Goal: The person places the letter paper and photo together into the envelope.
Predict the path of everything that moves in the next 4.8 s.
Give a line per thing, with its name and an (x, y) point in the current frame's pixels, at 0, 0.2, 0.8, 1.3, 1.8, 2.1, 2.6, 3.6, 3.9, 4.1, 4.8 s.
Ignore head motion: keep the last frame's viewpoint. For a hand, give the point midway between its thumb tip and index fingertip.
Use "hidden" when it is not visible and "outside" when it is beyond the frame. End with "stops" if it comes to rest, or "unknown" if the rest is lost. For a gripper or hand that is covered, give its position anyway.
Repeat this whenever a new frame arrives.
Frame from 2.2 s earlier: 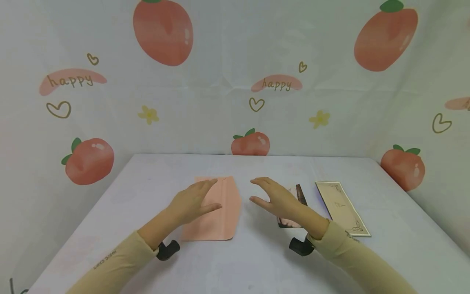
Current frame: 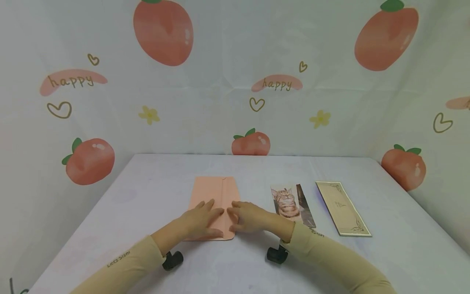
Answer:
right hand: (226, 220) (226, 221) (226, 221) (226, 220) (229, 214) (238, 209) (259, 200) (302, 194) (305, 200) stops

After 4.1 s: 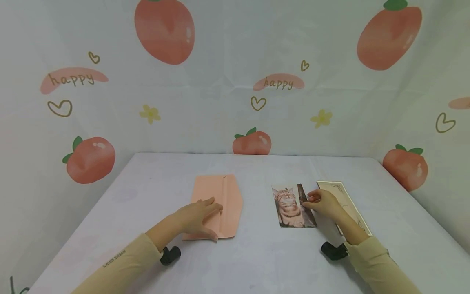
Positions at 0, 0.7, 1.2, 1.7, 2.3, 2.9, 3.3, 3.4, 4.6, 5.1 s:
cat photo: (294, 205) (294, 204) (294, 203) (293, 200) (291, 195) (285, 193) (281, 193) (280, 193) (269, 194) (262, 195)
right hand: (307, 202) (306, 203) (307, 199) (306, 192) (304, 187) (297, 185) (294, 183) (293, 183) (280, 184) (272, 185)

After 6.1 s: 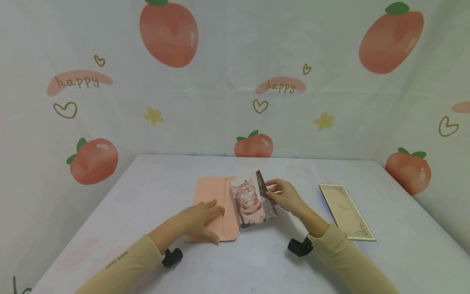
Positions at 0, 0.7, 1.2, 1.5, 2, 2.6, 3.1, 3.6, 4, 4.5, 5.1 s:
cat photo: (254, 201) (246, 203) (245, 204) (245, 204) (239, 205) (234, 205) (231, 204) (229, 204) stops
right hand: (264, 190) (257, 192) (256, 194) (256, 194) (250, 194) (246, 194) (243, 197) (238, 199) (236, 200) (234, 201) (230, 203)

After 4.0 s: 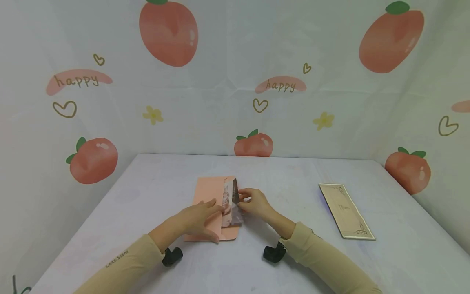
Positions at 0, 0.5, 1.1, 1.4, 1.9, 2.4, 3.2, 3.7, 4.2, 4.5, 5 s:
right hand: (236, 199) (234, 201) (230, 202) (229, 203) (227, 204) (225, 204) (222, 205) (223, 205) (224, 204) (230, 204) (251, 197)

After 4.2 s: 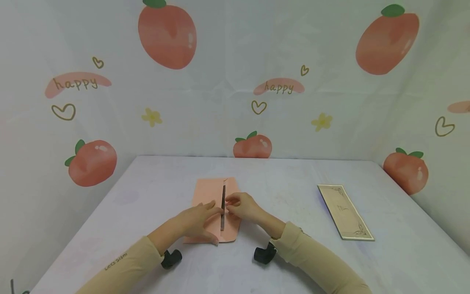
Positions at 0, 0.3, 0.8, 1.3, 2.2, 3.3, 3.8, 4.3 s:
right hand: (223, 206) (229, 205) (249, 199) (280, 192) (336, 191) (349, 204) (350, 204) (354, 200)

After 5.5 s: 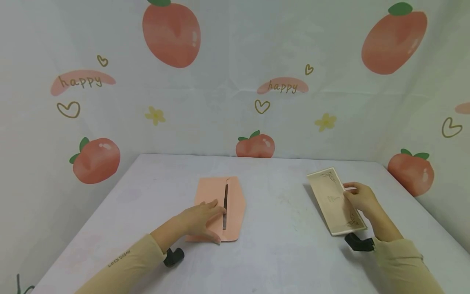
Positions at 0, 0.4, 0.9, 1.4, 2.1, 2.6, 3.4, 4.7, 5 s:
cream letter paper with ornate border: (335, 200) (328, 198) (321, 196) (312, 193) (304, 192) (297, 193) (288, 195) (271, 197) (269, 197)
right hand: (346, 191) (338, 189) (332, 187) (323, 186) (314, 184) (308, 183) (297, 184) (280, 185) (277, 185)

